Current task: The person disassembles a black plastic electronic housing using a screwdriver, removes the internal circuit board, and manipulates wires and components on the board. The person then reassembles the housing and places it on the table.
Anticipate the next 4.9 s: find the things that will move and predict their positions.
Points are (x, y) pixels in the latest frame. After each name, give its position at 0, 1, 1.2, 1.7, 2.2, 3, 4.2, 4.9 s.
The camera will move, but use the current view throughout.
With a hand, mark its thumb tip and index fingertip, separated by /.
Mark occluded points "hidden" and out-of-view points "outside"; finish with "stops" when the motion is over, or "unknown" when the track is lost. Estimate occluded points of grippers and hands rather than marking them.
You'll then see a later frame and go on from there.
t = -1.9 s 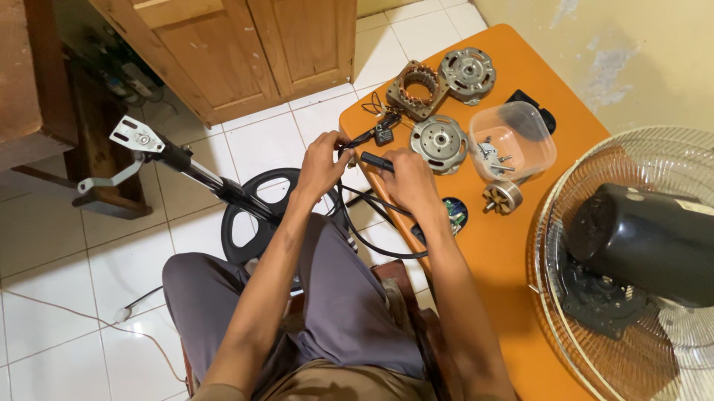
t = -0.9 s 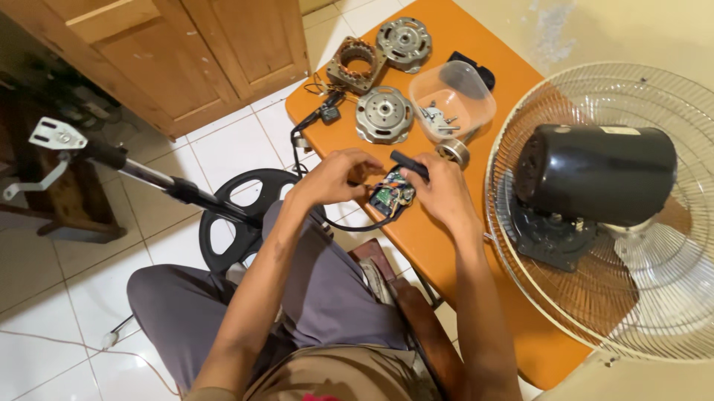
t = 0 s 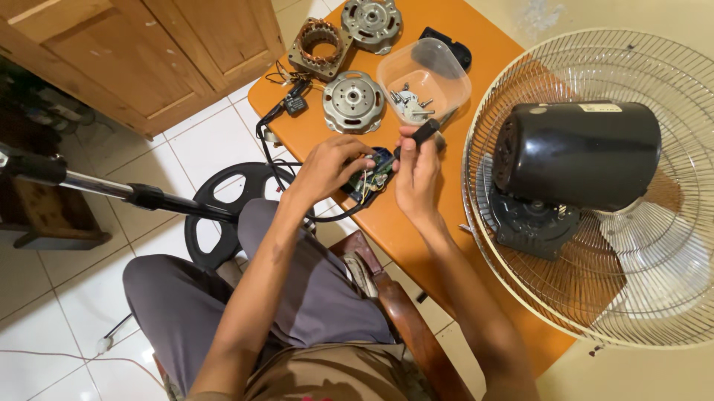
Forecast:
black-handled screwdriver: (419, 136) (420, 147) (420, 147) (408, 151) (368, 166) (369, 172) stops
black plastic housing with green circuit board: (370, 175) (365, 172) (367, 173) (368, 174) (371, 162) (374, 160) (374, 158) (377, 164)
left hand: (372, 164)/(370, 153) (349, 171)/(350, 158) (356, 175)/(355, 163) (355, 174)/(362, 162) (353, 162)/(363, 144) (364, 160)/(364, 146) stops
right hand: (409, 140)/(403, 132) (408, 150)/(406, 143) (408, 150)/(405, 143) (396, 153)/(402, 147) (353, 186)/(366, 152) (361, 191)/(374, 160) (383, 180)/(372, 169) (391, 178)/(371, 166)

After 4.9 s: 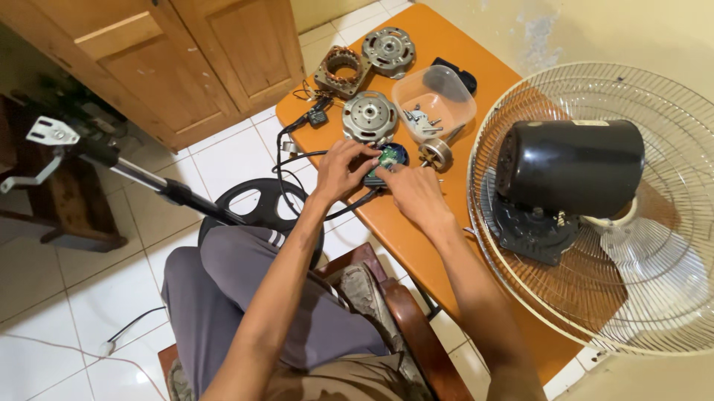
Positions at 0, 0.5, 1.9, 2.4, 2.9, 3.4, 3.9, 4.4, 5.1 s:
black-handled screwdriver: (375, 182) (406, 179) (409, 159) (427, 117) (423, 128) (407, 129) (404, 129) (401, 125) (388, 126)
black plastic housing with green circuit board: (386, 165) (384, 171) (395, 165) (391, 166) (375, 170) (373, 172) stops
left hand: (376, 162)/(374, 152) (376, 164)/(376, 152) (399, 168)/(395, 147) (398, 175)/(398, 147) (372, 162)/(375, 143) (372, 152)/(370, 144) (362, 146)/(363, 136) (362, 153)/(366, 145) (361, 152)/(366, 134)
right hand: (398, 184)/(379, 172) (424, 188)/(421, 176) (408, 173)/(421, 174) (407, 117)/(405, 116) (413, 124)/(417, 117) (389, 131)/(402, 119) (388, 134)/(399, 122) (384, 132)/(400, 113) (375, 137)/(383, 107)

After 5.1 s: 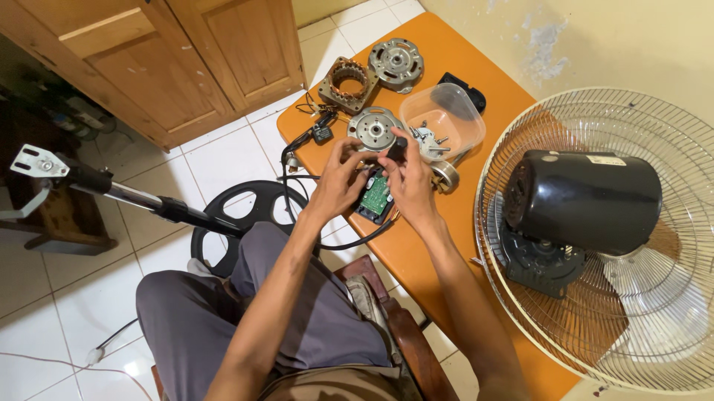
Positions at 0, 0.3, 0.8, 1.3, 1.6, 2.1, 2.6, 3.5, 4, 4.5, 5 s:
black-handled screwdriver: (397, 148) (391, 147) (382, 143) (378, 148) (379, 145) (376, 150) (377, 149) (376, 154) (379, 151) (376, 150) (375, 156)
left hand: (367, 173)/(373, 155) (382, 159)/(380, 128) (383, 147)/(392, 130) (382, 151)/(388, 134) (377, 149)/(384, 127) (373, 154)/(383, 136) (370, 156)/(388, 122) (370, 158)/(391, 137) (378, 160)/(388, 141) (387, 159)/(370, 146) (379, 168)/(390, 137)
right hand: (383, 158)/(393, 128) (389, 162)/(392, 126) (375, 185)/(383, 156) (378, 190)/(382, 172) (377, 191)/(384, 169) (378, 187)/(390, 171) stops

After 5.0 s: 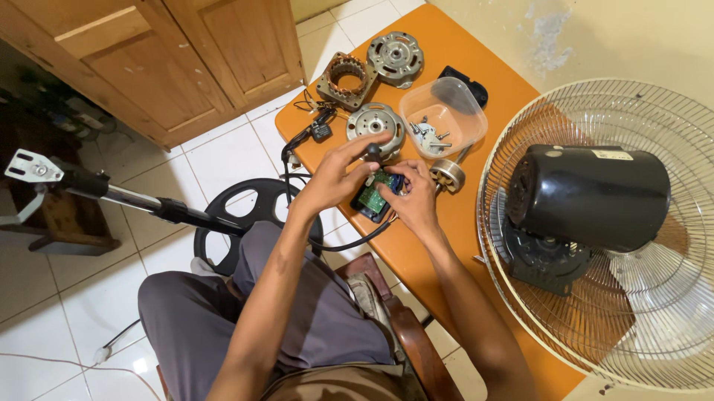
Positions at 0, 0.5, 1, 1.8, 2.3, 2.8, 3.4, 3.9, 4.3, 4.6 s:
left hand: (376, 166)/(387, 134) (379, 176)/(384, 142) (392, 164)/(380, 144) (376, 161)/(379, 125) (389, 159)/(374, 146) (386, 159)/(372, 141) (390, 160)/(374, 135) (386, 164)/(371, 150) (378, 165)/(379, 145) (379, 166)/(365, 149)

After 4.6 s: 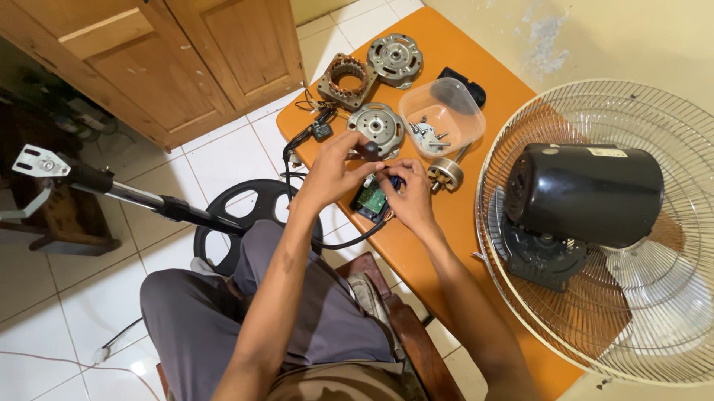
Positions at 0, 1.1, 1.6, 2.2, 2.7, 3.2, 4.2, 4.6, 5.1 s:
black-handled screwdriver: (371, 150) (357, 146) (347, 149) (363, 161) stops
left hand: (380, 165)/(365, 148) (375, 158)/(360, 145) (360, 152)/(356, 145) (366, 167)/(364, 162) stops

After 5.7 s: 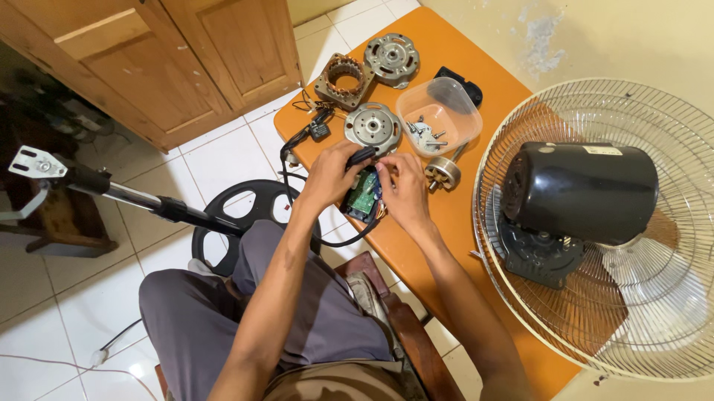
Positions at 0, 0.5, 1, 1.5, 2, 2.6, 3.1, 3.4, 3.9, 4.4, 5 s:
black-handled screwdriver: (361, 156) (365, 151) (386, 142) (380, 145) (359, 144) (339, 168) (342, 168) (360, 153) (369, 147) (384, 163) (377, 166)
black plastic housing with green circuit board: (363, 195) (360, 195) (360, 200) (360, 200) (355, 203) (351, 200) (358, 189) (372, 178) (384, 172) (394, 190) (388, 195)
black cable with wire ends: (347, 242) (347, 242) (347, 242) (347, 242) (347, 242) (342, 242) (349, 241) (360, 242) (387, 250) (388, 256) (378, 257)
left hand: (362, 164)/(366, 156) (372, 161)/(372, 153) (393, 154)/(392, 144) (383, 153)/(384, 140) (374, 145)/(368, 139) (347, 187)/(340, 162) (361, 176)/(344, 171) (378, 158)/(358, 151) (387, 153)/(365, 146) (393, 171)/(378, 162) (385, 174)/(379, 153)
right hand: (380, 166)/(383, 163) (385, 159)/(388, 155) (436, 139)/(440, 137) (388, 171)/(400, 167) (372, 198)/(378, 180) (378, 180)/(376, 174) (390, 159)/(384, 158) (398, 152)/(402, 137) (416, 176)/(432, 142) (402, 182)/(408, 165) (399, 185)/(404, 169)

